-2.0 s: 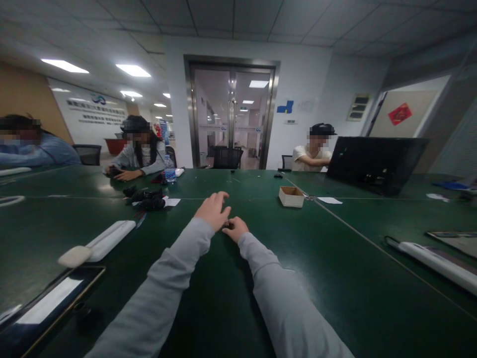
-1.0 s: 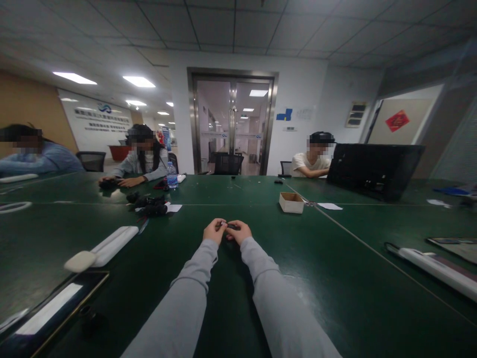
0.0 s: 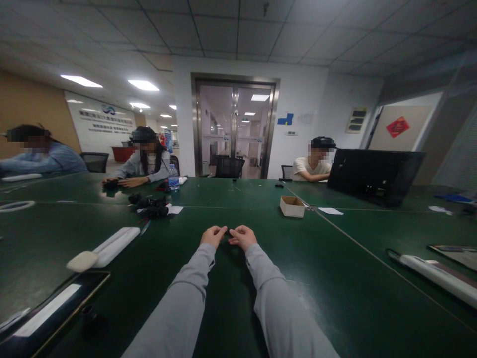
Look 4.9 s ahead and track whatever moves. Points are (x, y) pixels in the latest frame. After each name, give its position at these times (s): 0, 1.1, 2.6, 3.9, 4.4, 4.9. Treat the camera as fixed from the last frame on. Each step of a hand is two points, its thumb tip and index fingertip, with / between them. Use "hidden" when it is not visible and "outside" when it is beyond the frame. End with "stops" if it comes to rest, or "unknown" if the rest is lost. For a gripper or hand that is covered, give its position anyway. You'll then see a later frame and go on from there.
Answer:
left hand: (227, 227)/(224, 235) (224, 225)/(223, 237) (224, 226)/(225, 225) (225, 225)/(225, 231) stops

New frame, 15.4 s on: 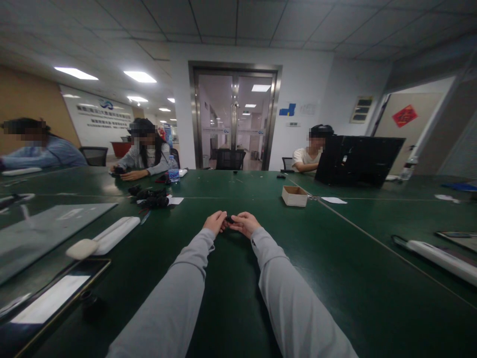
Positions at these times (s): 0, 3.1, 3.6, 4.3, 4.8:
small black device with a silver tip: (229, 219) hidden hidden (222, 210) (227, 212)
left hand: (226, 213)/(227, 220) (226, 219)/(223, 219) (224, 219)/(221, 219) (219, 206)/(219, 210) (226, 209)/(226, 210)

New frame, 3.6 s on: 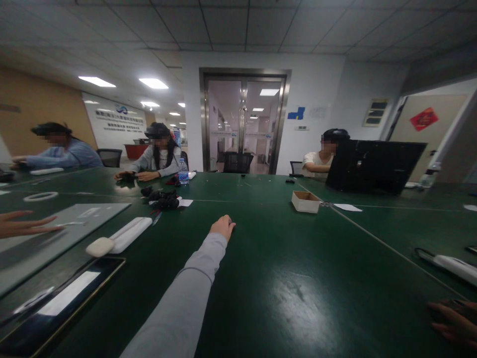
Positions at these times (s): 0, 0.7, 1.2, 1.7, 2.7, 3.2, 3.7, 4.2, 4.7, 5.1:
left hand: (234, 223)/(231, 223) (228, 210)/(229, 214) (236, 213)/(235, 214) (234, 215)/(235, 217) (233, 217)/(234, 212) (235, 217)/(236, 214) (237, 215)/(237, 218) (232, 213)/(233, 211) (233, 214)/(234, 210) (233, 218)/(233, 210)

